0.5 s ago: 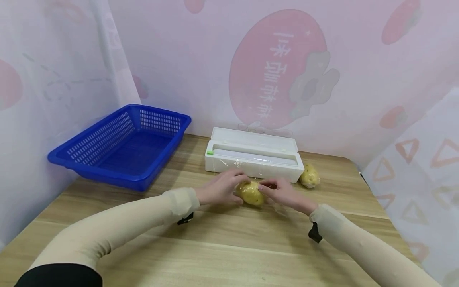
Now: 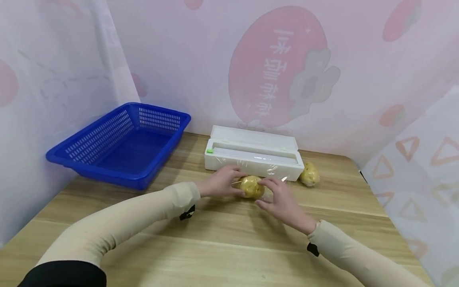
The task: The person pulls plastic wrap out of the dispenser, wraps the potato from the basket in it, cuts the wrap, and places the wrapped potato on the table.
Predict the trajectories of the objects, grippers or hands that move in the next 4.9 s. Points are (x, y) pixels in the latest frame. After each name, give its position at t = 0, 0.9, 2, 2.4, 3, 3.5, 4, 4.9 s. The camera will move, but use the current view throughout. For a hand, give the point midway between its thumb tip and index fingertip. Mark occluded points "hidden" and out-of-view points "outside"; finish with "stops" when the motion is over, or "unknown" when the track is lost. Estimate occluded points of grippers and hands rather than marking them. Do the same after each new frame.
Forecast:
yellow potato: (252, 187) (251, 185) (252, 179) (253, 177) (253, 174) stops
clear plastic wrap sheet: (256, 180) (255, 179) (254, 174) (255, 173) (255, 171) stops
left hand: (238, 185) (237, 183) (237, 179) (240, 176) (239, 176) (238, 174) (242, 174) (242, 177)
right hand: (249, 191) (250, 188) (248, 180) (248, 178) (251, 174) (251, 175) (253, 171) (252, 170)

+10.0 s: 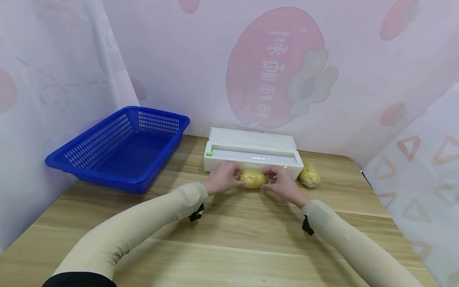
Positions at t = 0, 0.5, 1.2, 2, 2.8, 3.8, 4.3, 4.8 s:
green sliding cutter: (209, 154) (209, 154) (209, 154) (210, 153) (210, 154) (241, 158) (279, 161) (280, 161)
left hand: (236, 180) (233, 177) (203, 153) (211, 156) stops
right hand: (253, 180) (251, 176) (235, 157) (206, 152) (206, 155) (234, 158) (271, 162) (273, 163)

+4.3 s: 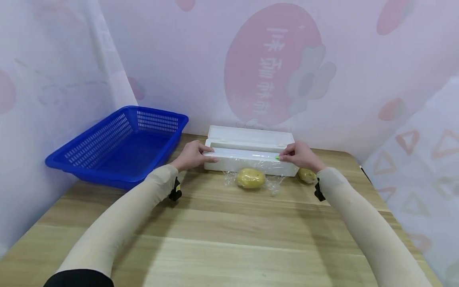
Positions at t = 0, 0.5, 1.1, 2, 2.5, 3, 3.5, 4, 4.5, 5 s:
green sliding cutter: (278, 158) (278, 158) (293, 158) stops
left hand: (208, 156) (208, 156) (208, 156) (209, 156) (207, 156) (208, 161) (208, 162) (210, 166) (213, 176) (212, 177)
right hand: (269, 159) (271, 159) (283, 160) (291, 159) (281, 167) (280, 172) (282, 170) (288, 169) (283, 186) (278, 188)

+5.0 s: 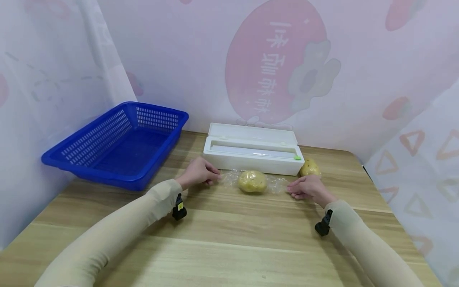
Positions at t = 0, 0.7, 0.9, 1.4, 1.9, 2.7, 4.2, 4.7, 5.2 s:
clear plastic wrap sheet: (254, 182) (253, 180) (254, 180) (254, 180) (254, 181) (260, 186) (255, 194) stops
left hand: (212, 177) (205, 173) (211, 168) (237, 176) (237, 178) (240, 179) (244, 182) (246, 181) (237, 187)
right hand: (278, 188) (280, 185) (283, 172) (257, 169) (249, 176) (247, 178) (247, 183) (247, 182) (255, 190)

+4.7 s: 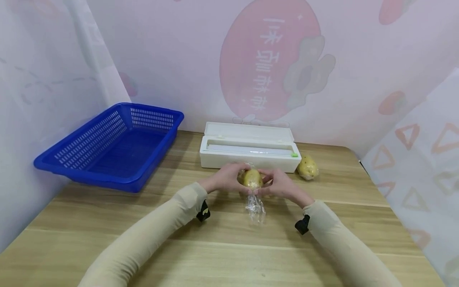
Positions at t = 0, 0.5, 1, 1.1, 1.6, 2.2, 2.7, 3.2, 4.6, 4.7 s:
left hand: (243, 180) (235, 186) (234, 193) (235, 193) (243, 192) (243, 184) (242, 182) (241, 181) (244, 185) (245, 185)
right hand: (245, 181) (253, 188) (248, 199) (249, 194) (250, 186) (246, 186) (243, 181) (243, 180) (245, 183) (245, 183)

